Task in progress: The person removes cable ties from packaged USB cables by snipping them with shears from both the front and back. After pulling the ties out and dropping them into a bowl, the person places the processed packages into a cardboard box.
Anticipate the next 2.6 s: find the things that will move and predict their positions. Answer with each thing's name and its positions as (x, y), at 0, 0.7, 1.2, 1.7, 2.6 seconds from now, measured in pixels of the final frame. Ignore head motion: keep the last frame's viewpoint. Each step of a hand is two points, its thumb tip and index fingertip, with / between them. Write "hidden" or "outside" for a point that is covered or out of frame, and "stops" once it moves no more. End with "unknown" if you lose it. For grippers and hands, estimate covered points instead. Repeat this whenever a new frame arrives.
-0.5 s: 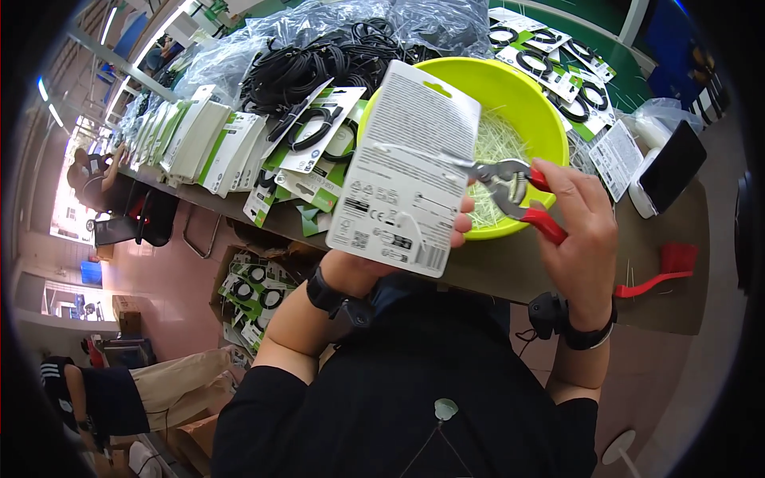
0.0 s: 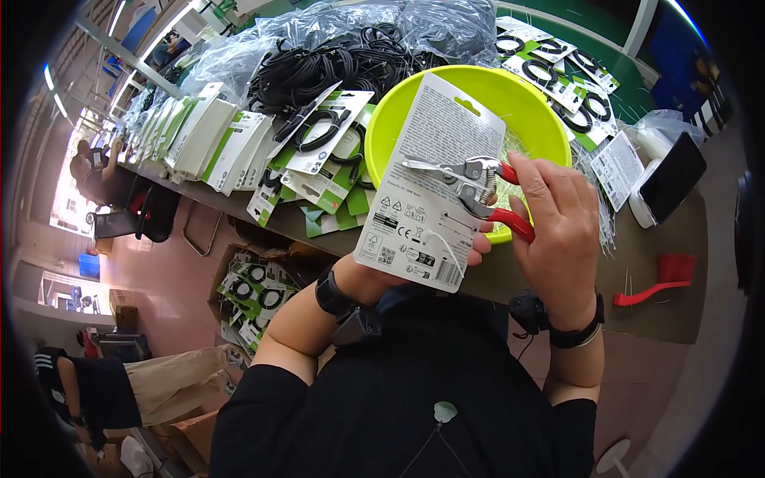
carded black USB cable package: (430, 182) (397, 162) (409, 157) (389, 140) (346, 109)
red-handled shears: (480, 189) (477, 215) (539, 200) (487, 217) (522, 174)
left hand: (405, 170)/(472, 183) (395, 158)/(445, 152) (374, 142)/(395, 127) (379, 148)/(376, 126) (348, 122)/(333, 103)
right hand: (523, 203)/(517, 158) (515, 226)/(508, 183) (546, 230)/(550, 177) (527, 234)/(518, 189) (499, 189)/(505, 154)

